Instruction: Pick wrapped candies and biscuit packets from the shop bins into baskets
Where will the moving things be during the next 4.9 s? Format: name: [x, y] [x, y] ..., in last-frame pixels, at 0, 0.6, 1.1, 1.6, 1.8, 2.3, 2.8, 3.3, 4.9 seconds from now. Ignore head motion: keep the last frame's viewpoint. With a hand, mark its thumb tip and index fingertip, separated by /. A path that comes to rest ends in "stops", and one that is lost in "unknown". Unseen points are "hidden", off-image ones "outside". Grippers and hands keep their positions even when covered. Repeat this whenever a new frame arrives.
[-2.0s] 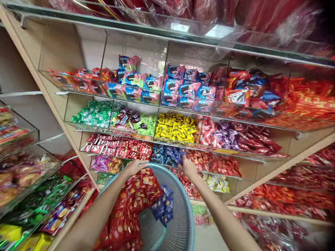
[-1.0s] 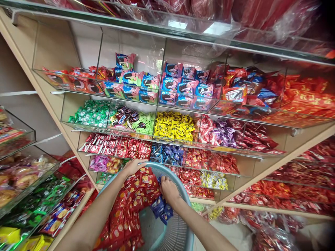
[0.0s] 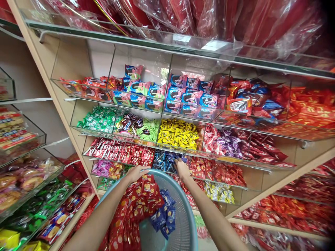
light blue plastic basket: [150, 218] [150, 223] [149, 227] [150, 224] [150, 223] [151, 217] [150, 217] [149, 224] [149, 221]
small blue candy packet: [176, 163] [181, 174] [171, 199] hidden hidden hidden hidden hidden hidden
small blue candy packet: hidden hidden hidden hidden hidden [173, 161] [176, 165] [175, 200] hidden
right hand: [176, 164]/[175, 162] [180, 172]/[179, 174] [178, 210]/[176, 211] unknown

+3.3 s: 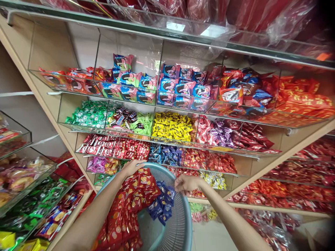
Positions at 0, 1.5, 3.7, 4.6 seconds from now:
light blue plastic basket: [147, 214] [146, 212] [148, 207] [146, 217]
small blue candy packet: hidden hidden [174, 155] [170, 188]
right hand: [175, 192]/[178, 192] [171, 154]/[169, 147] [174, 148]/[172, 148] [176, 197]/[176, 195]

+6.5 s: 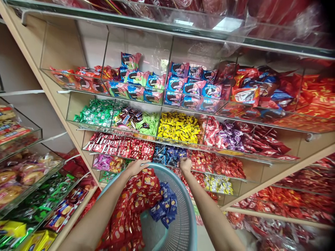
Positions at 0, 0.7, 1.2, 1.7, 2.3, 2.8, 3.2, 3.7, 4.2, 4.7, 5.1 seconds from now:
light blue plastic basket: [150, 215] [150, 216] [149, 213] [150, 205] [150, 210] [150, 213] [150, 213] [150, 213] [150, 209] stops
small blue candy packet: [182, 155] [173, 186] hidden hidden hidden hidden hidden hidden hidden hidden hidden
small blue candy packet: hidden hidden hidden hidden [182, 156] [167, 181] [164, 180] hidden hidden hidden hidden
right hand: [180, 156]/[178, 160] [176, 185]/[179, 191] [183, 170]/[183, 175] [175, 153]/[176, 151] [182, 156]/[181, 159] [171, 180]/[169, 183] [168, 182]/[165, 183] [175, 174]/[173, 174] [183, 156]/[182, 156] [180, 154]/[179, 156] [180, 154]/[180, 157]

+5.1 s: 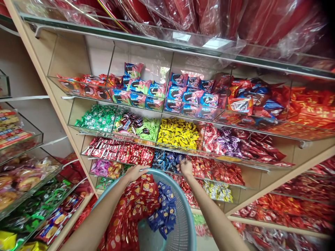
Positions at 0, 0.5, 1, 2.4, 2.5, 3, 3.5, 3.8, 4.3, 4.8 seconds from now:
light blue plastic basket: [149, 218] [148, 217] [148, 214] [148, 210] [147, 211] [148, 218] [148, 220] [148, 219] stops
small blue candy packet: [179, 160] [167, 180] [163, 186] hidden hidden hidden hidden hidden hidden hidden
small blue candy packet: hidden hidden hidden [177, 160] [177, 161] [176, 175] [174, 200] stops
right hand: [180, 160]/[180, 163] [170, 181]/[173, 187] [166, 184]/[169, 189] [179, 152]/[177, 156] [179, 153]/[179, 157] [180, 177]/[180, 181] [178, 196]/[179, 201] [176, 195]/[176, 201] [179, 196]/[176, 197] [179, 197]/[175, 199]

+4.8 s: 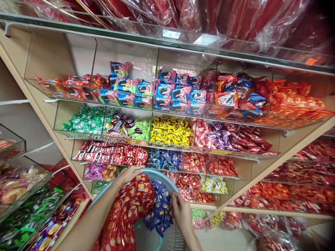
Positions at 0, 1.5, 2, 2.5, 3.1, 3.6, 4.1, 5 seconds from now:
small blue candy packet: hidden hidden hidden hidden hidden hidden [177, 159] [167, 193]
right hand: [173, 195]/[170, 197] [173, 165]/[171, 151] [172, 202]/[161, 181] [176, 191]/[166, 176] [177, 159]/[176, 159] [178, 160]/[176, 158] [178, 161]/[177, 161] [172, 193]/[171, 195]

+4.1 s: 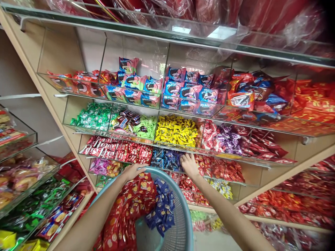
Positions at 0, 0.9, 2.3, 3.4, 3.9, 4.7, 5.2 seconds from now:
small blue candy packet: [181, 160] [170, 193] hidden hidden hidden hidden hidden
right hand: [183, 161]/[182, 162] [175, 194]/[174, 196] [181, 162]/[180, 163] [173, 184]/[175, 187] [168, 181]/[170, 183] [180, 164]/[180, 164] [180, 167]/[180, 164]

